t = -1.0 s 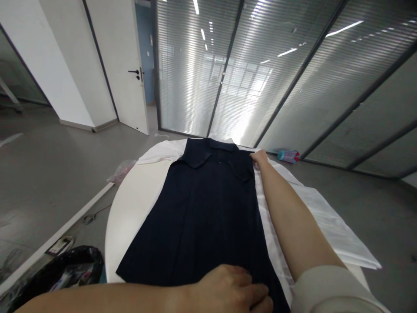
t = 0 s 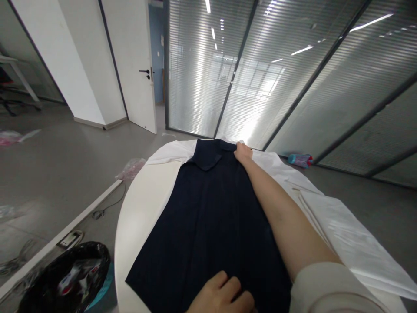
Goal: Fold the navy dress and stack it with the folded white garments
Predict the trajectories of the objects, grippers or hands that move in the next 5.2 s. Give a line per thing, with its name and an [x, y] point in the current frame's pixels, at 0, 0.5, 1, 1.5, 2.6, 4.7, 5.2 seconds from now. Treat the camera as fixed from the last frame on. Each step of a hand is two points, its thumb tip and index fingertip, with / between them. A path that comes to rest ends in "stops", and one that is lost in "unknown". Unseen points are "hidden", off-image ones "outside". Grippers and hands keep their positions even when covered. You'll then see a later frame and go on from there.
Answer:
navy dress: [212, 224] [210, 225] [209, 224] [207, 224] [216, 235] [222, 220] [223, 221]
left hand: [260, 298]/[245, 310] [260, 301]/[240, 311] [255, 295]/[239, 310] [256, 310]/[237, 310] outside [242, 150]/[239, 151] [256, 169]/[256, 166]
right hand: [237, 150]/[237, 147] [237, 149]/[238, 148] [232, 150]/[237, 149] [228, 149]/[236, 148] [224, 172]/[222, 168] [253, 258]/[245, 248] [259, 285]/[243, 246]

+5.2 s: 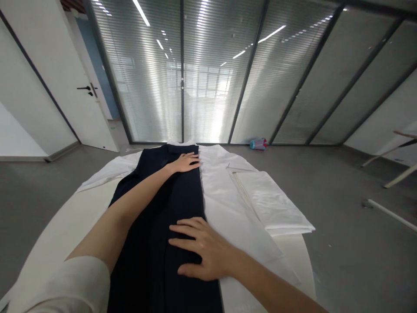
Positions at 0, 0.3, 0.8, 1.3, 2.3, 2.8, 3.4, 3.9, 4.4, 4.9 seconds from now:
navy dress: [162, 224] [159, 227] [160, 230] [161, 235] [157, 226] [160, 220] [169, 222] [174, 225] [174, 222] [175, 222]
left hand: [199, 164]/[201, 161] [200, 164]/[201, 159] [208, 184]/[206, 172] [209, 199]/[213, 189] [138, 159]/[135, 158] [147, 161]/[142, 159] [154, 153]/[152, 149] [175, 158]/[175, 153] [176, 156]/[178, 154] [178, 152]/[178, 155]
right hand: [175, 276]/[167, 243] [173, 296]/[162, 249] outside/[146, 282] outside/[143, 301] outside outside outside outside outside outside

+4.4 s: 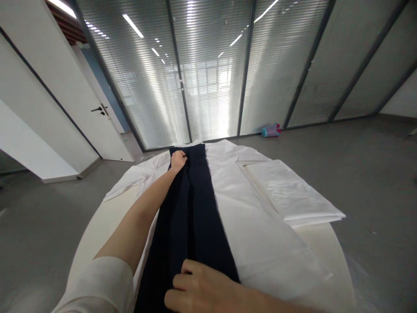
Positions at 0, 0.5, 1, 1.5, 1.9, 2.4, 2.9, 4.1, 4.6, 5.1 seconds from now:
navy dress: [189, 222] [190, 222] [190, 220] [190, 224] [188, 224] [182, 229] [184, 233] [182, 236] [187, 232] [185, 197]
left hand: [184, 158]/[185, 156] [185, 154]/[186, 157] [187, 152]/[189, 155] [202, 195]/[205, 182] [216, 229]/[220, 205] outside [133, 284]/[165, 274] outside/[170, 300] [142, 283]/[173, 263] [164, 217]/[169, 222]
right hand: outside outside/[180, 312] outside outside outside [174, 271]/[174, 268] [227, 250]/[208, 257] [247, 274]/[209, 263] [236, 254]/[207, 250] [215, 212]/[214, 220]

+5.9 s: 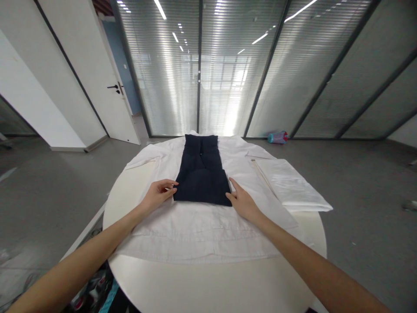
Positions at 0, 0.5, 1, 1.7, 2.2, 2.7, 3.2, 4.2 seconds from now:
navy dress: [202, 174] [203, 176] [204, 183] [205, 188] [205, 188] [205, 190] [203, 190] [200, 193]
left hand: [180, 189]/[179, 186] [183, 195]/[183, 190] [182, 207]/[188, 200] [179, 205]/[181, 192] [182, 214]/[183, 198] [190, 205]/[191, 197] [211, 211]/[216, 197] [207, 145]/[202, 139]
right hand: [228, 193]/[229, 178] [233, 193]/[231, 178] [235, 202]/[230, 182] [232, 195]/[227, 182] [231, 199]/[231, 183] [224, 197]/[220, 182] [214, 212]/[214, 193] [216, 211]/[214, 192]

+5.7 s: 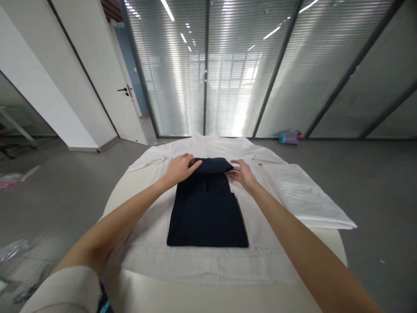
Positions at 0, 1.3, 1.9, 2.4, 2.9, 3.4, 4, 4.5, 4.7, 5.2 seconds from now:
navy dress: [207, 203] [207, 201] [208, 203] [208, 202] [207, 203] [208, 204] [208, 203] [207, 199] [206, 199] [207, 219]
left hand: [200, 162]/[192, 164] [185, 164]/[187, 163] [186, 169]/[193, 168] [184, 167]/[189, 166] [186, 167]/[186, 168] [202, 179]/[202, 168] [197, 175]/[195, 165] [190, 159]/[190, 156] [188, 165]/[188, 160] [181, 236]/[192, 233]
right hand: [234, 161]/[229, 162] [222, 170]/[225, 168] [224, 155]/[217, 160] [224, 172]/[221, 158] [223, 178]/[222, 165] [201, 174]/[202, 163] [214, 168]/[220, 159] [222, 158]/[222, 153] [230, 161]/[231, 157] [243, 243]/[229, 237]

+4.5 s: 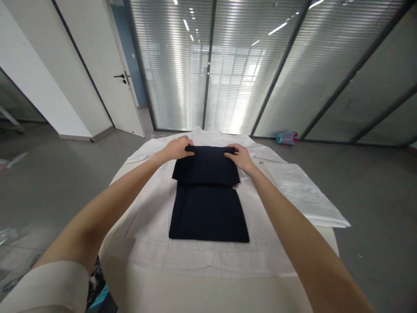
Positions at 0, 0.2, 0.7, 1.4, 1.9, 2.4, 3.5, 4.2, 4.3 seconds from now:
navy dress: [208, 194] [209, 194] [210, 213] [209, 215] [207, 214] [210, 213] [215, 209] [309, 171] [315, 172]
left hand: [193, 153]/[192, 150] [192, 159]/[192, 153] [183, 229]/[195, 227] [214, 231]/[217, 197] [211, 231]/[219, 202] [211, 244]/[223, 232] [184, 198]/[195, 186] [275, 164]/[289, 155] [282, 166]/[292, 158]
right hand: [225, 154]/[224, 149] [235, 157]/[236, 153] [245, 238]/[231, 232] [205, 217]/[205, 190] [215, 218]/[215, 193] [215, 190]/[215, 184] [222, 193]/[218, 197] [325, 159]/[325, 158] [328, 163]/[328, 161]

